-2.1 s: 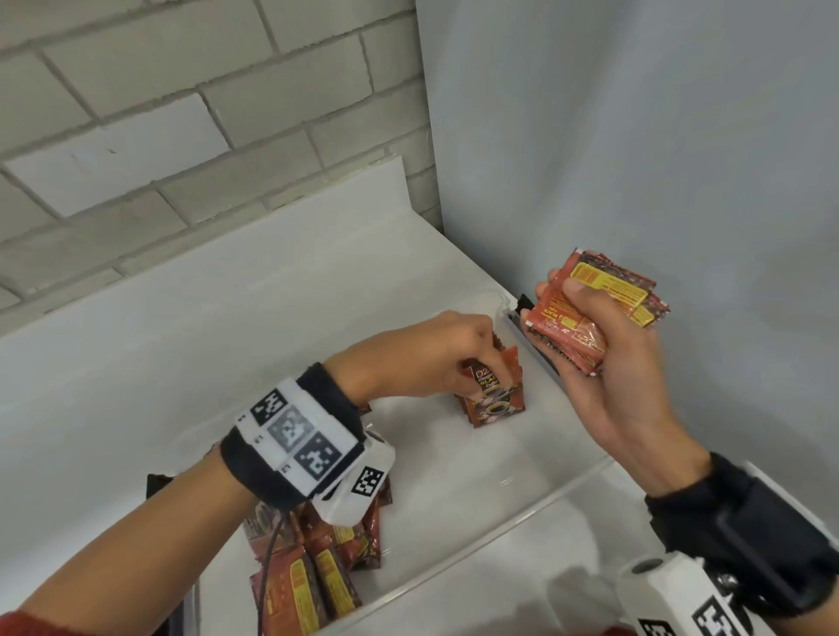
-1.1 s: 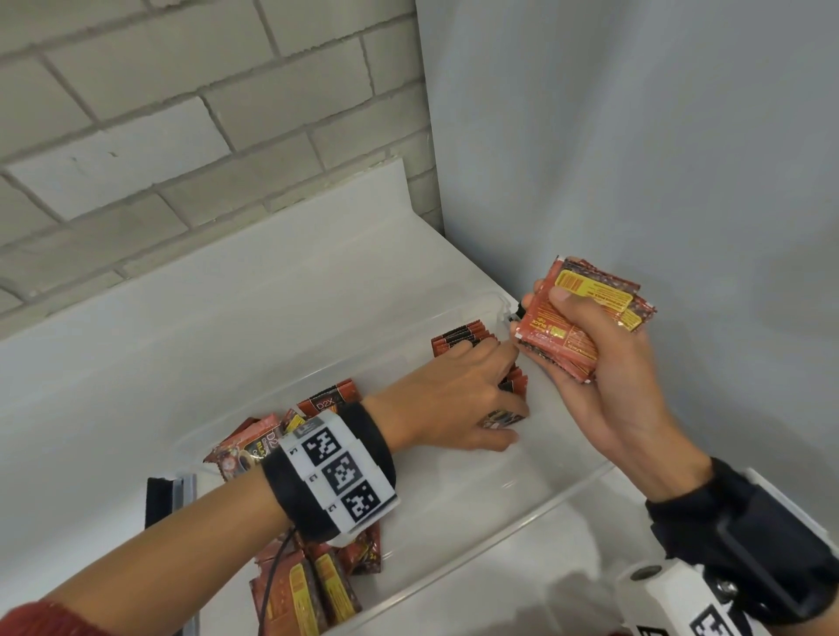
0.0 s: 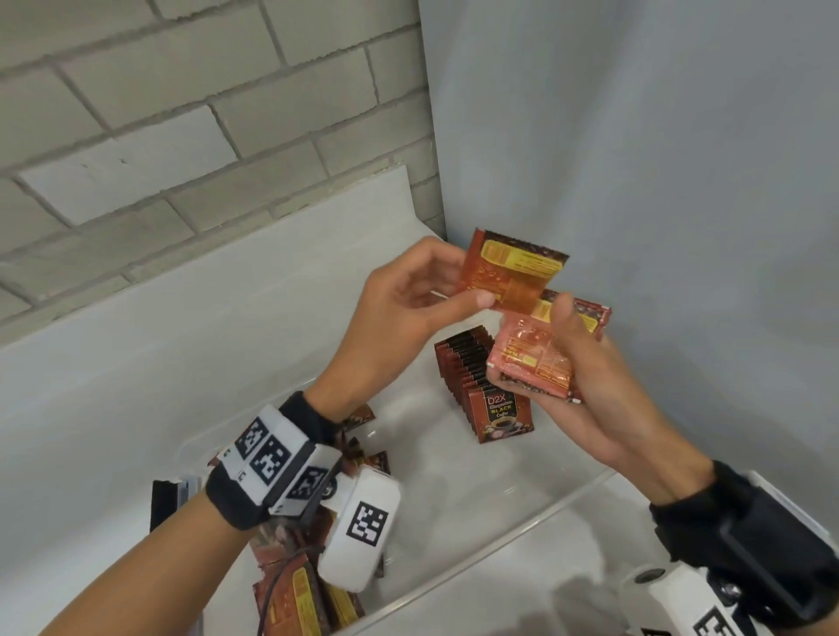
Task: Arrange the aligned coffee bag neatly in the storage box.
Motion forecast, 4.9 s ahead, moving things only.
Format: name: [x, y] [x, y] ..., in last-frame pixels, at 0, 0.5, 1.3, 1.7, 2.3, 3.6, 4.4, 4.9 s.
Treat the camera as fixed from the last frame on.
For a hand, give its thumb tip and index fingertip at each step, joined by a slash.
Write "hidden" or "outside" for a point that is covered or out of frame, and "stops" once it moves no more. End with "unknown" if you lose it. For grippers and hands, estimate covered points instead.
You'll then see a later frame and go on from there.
stack of red coffee sachets: [543, 349] [559, 341] [585, 324] [582, 325] [582, 326] [554, 349] [551, 347] [588, 330]
red coffee sachet: [511, 271] [502, 326] [488, 413] [506, 412] [518, 416] [502, 414] [502, 414] hidden
red coffee sachet: hidden hidden hidden hidden [598, 316] [552, 325] [492, 332] [499, 399]
left hand: [489, 299]/[481, 273] [448, 317]/[494, 306] [476, 409]/[507, 409] [502, 410]/[525, 411] [503, 421]/[510, 432] [528, 345]/[526, 301] [443, 329]/[489, 321] [488, 392]/[507, 385]
right hand: [563, 297]/[505, 286] [520, 320]/[502, 294] [578, 288]/[570, 278] [569, 289]/[565, 276] [570, 290]/[564, 277] [558, 296]/[507, 297] [511, 318]/[489, 297] [567, 287]/[576, 265]

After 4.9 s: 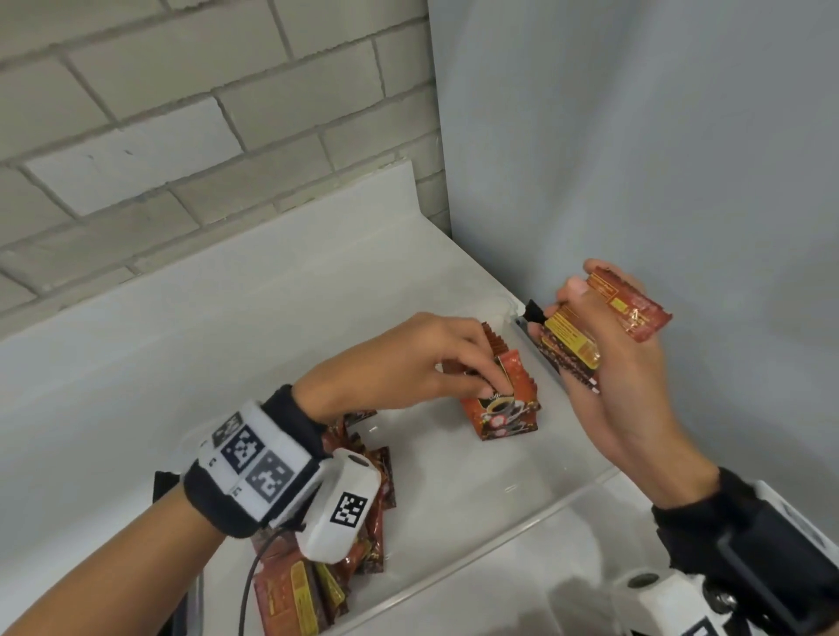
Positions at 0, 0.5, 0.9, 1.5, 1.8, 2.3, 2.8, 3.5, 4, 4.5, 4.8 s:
stack of red coffee sachets: [594, 328] [595, 331] [592, 331] [594, 331] [586, 330] [585, 333] [559, 338] [540, 371] [549, 375] [553, 364] [587, 337]
red coffee sachet: [502, 396] [516, 412] [525, 410] [509, 421] [509, 421] [509, 421] [509, 421] [509, 421] [509, 421] [509, 421] hidden
red coffee sachet: hidden hidden hidden hidden hidden hidden [557, 335] [511, 308] [495, 347] [503, 322] [501, 398]
left hand: [491, 389]/[511, 383] [503, 414]/[524, 420] [524, 429]/[515, 430] [496, 387]/[512, 375] [428, 415]/[425, 363] [456, 434]/[488, 373] [466, 338]/[456, 312] [501, 316]/[490, 287] [475, 319]/[487, 326] [491, 331]/[498, 302] [484, 402]/[517, 399]
right hand: [573, 284]/[583, 262] [575, 285]/[577, 261] [573, 285]/[573, 262] [573, 285]/[567, 266] [570, 288]/[562, 264] [567, 288]/[563, 267] [555, 317]/[527, 281] [551, 295]/[489, 295] [504, 334]/[478, 308] [517, 316]/[488, 297] [597, 274]/[583, 280]

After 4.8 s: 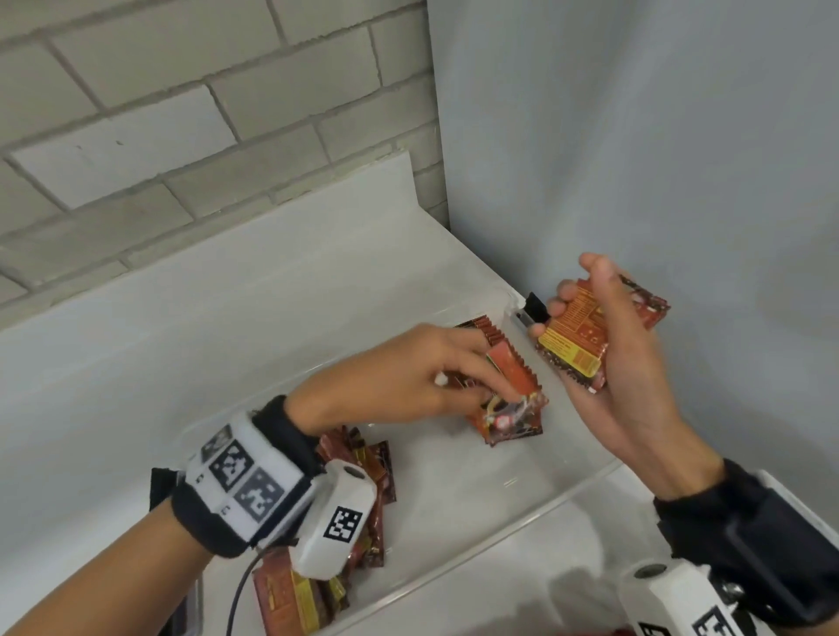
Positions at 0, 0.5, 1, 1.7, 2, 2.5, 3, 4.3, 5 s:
stack of red coffee sachets: [590, 330] [589, 330] [587, 330] [591, 329] [590, 329] [560, 329] [581, 326] [575, 328] [605, 320]
red coffee sachet: [503, 392] [521, 414] [527, 442] [532, 418] [533, 417] [516, 418] [516, 418] [516, 418] hidden
red coffee sachet: hidden hidden hidden hidden hidden [540, 332] [523, 326] [502, 327] [520, 420]
left hand: [485, 396]/[518, 393] [516, 426]/[532, 420] [517, 452]/[540, 431] [528, 412]/[544, 417] [528, 435]/[552, 426] [476, 310]/[488, 306] [510, 334]/[506, 290] [501, 332]/[495, 276] [518, 423]/[543, 417]
right hand: [601, 265]/[586, 272] [599, 268]/[577, 279] [600, 268]/[577, 281] [603, 265]/[587, 285] [601, 257]/[583, 270] [536, 309]/[524, 266] [533, 307]/[527, 272] [527, 314]/[522, 273] [603, 268]/[593, 278]

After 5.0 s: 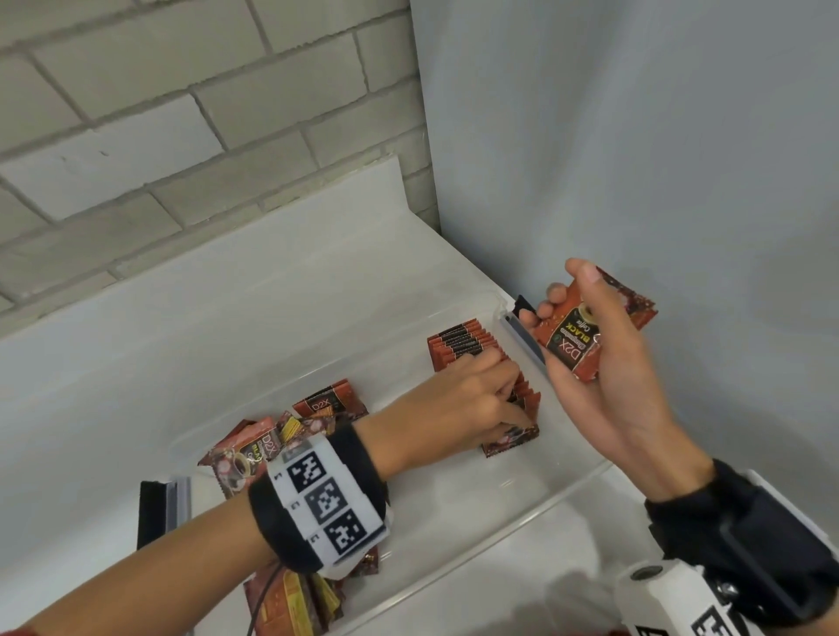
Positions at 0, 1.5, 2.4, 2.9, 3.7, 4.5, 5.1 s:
stack of red coffee sachets: [590, 323] [578, 333] [581, 326] [589, 326] [561, 328] [535, 363] [551, 352]
red coffee sachet: [583, 330] [528, 305] [486, 374] [513, 425] [518, 434] [511, 437] [511, 437]
red coffee sachet: hidden hidden hidden hidden [555, 328] [525, 323] [495, 352]
left hand: [510, 426]/[534, 419] [515, 328]/[489, 326] [476, 365]/[500, 339] [510, 430]/[533, 427] [535, 432]/[543, 419] [499, 321]/[513, 273] [473, 315]/[490, 321]
right hand: [587, 271]/[577, 281] [538, 286]/[509, 274] [557, 290]/[554, 269] [586, 275]/[577, 273] [547, 300]/[533, 274] [581, 277]/[479, 284] [503, 327]/[469, 316]

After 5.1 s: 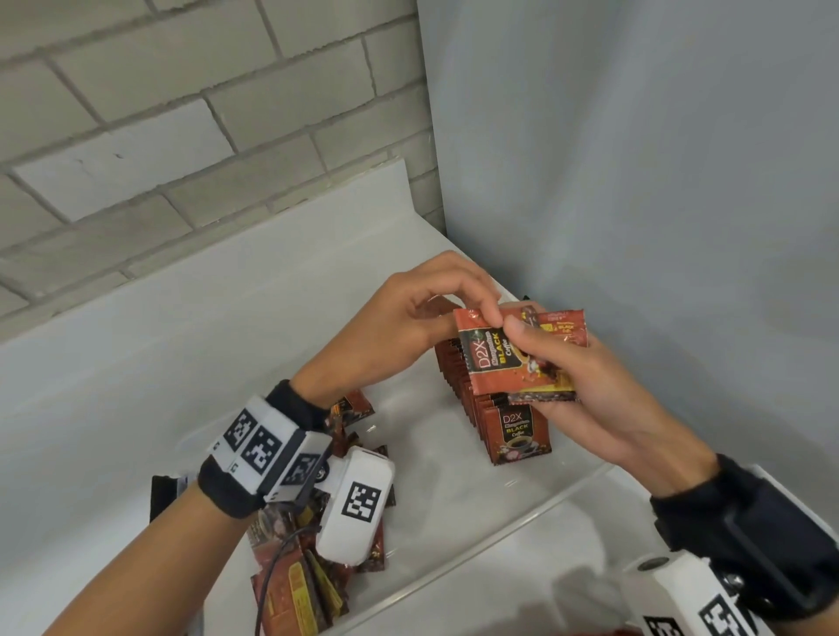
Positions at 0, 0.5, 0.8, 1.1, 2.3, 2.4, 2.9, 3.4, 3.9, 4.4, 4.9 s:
stack of red coffee sachets: [557, 350] [565, 339] [586, 324] [591, 326] [575, 324] [568, 324] hidden hidden hidden hidden hidden
red coffee sachet: [502, 349] [505, 340] [506, 383] [517, 436] [532, 431] [531, 427] [520, 434] [520, 434] hidden hidden hidden
red coffee sachet: hidden hidden hidden hidden hidden hidden [520, 328] [500, 302] [523, 429] [507, 451] [502, 442]
left hand: [480, 314]/[497, 320] [496, 349]/[502, 305] [489, 378]/[516, 359] [516, 426]/[539, 414] [533, 456]/[545, 443] [533, 446]/[541, 430] [481, 283]/[494, 313] [458, 327]/[456, 326] [509, 426]/[498, 403] [511, 419]/[509, 412] [509, 452]/[511, 427]
right hand: [510, 325]/[476, 315] [514, 324]/[517, 301] [551, 292]/[568, 270] [570, 284]/[579, 271] [571, 296]/[548, 262] [559, 298]/[539, 288] [511, 352]/[513, 335] [529, 347]/[522, 328] [531, 403]/[512, 392] [521, 455]/[562, 476] [506, 466]/[540, 490]

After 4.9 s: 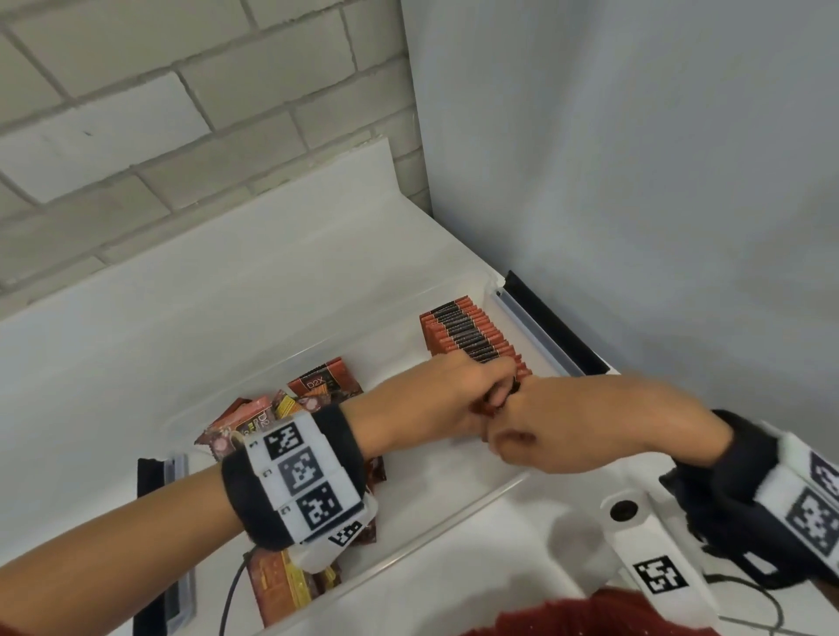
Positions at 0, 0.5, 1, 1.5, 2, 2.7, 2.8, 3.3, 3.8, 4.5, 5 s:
red coffee sachet: [489, 414] [494, 407] [499, 406] [498, 409] [510, 411] stops
bunch of red coffee sachets: hidden hidden [247, 426] [247, 426] [288, 452] [279, 467] [261, 442] [353, 339] [423, 314] [414, 294] [394, 273]
left hand: [496, 424]/[497, 399] [481, 381]/[513, 355] [471, 461]/[511, 420] [441, 427]/[463, 394] [254, 472]/[292, 423] [266, 480]/[263, 462] [263, 453]/[261, 435] [360, 314]/[352, 308] [439, 304]/[465, 313] [411, 290]/[427, 272] [411, 302]/[403, 255]
right hand: [493, 437]/[525, 457] [483, 427]/[520, 448] [482, 420]/[505, 438] [490, 423]/[533, 442] [326, 451]/[333, 430] [290, 467]/[317, 458] [277, 433]/[298, 434] [363, 313]/[361, 302] [433, 320]/[418, 260] [435, 314]/[438, 258] [449, 299]/[454, 275]

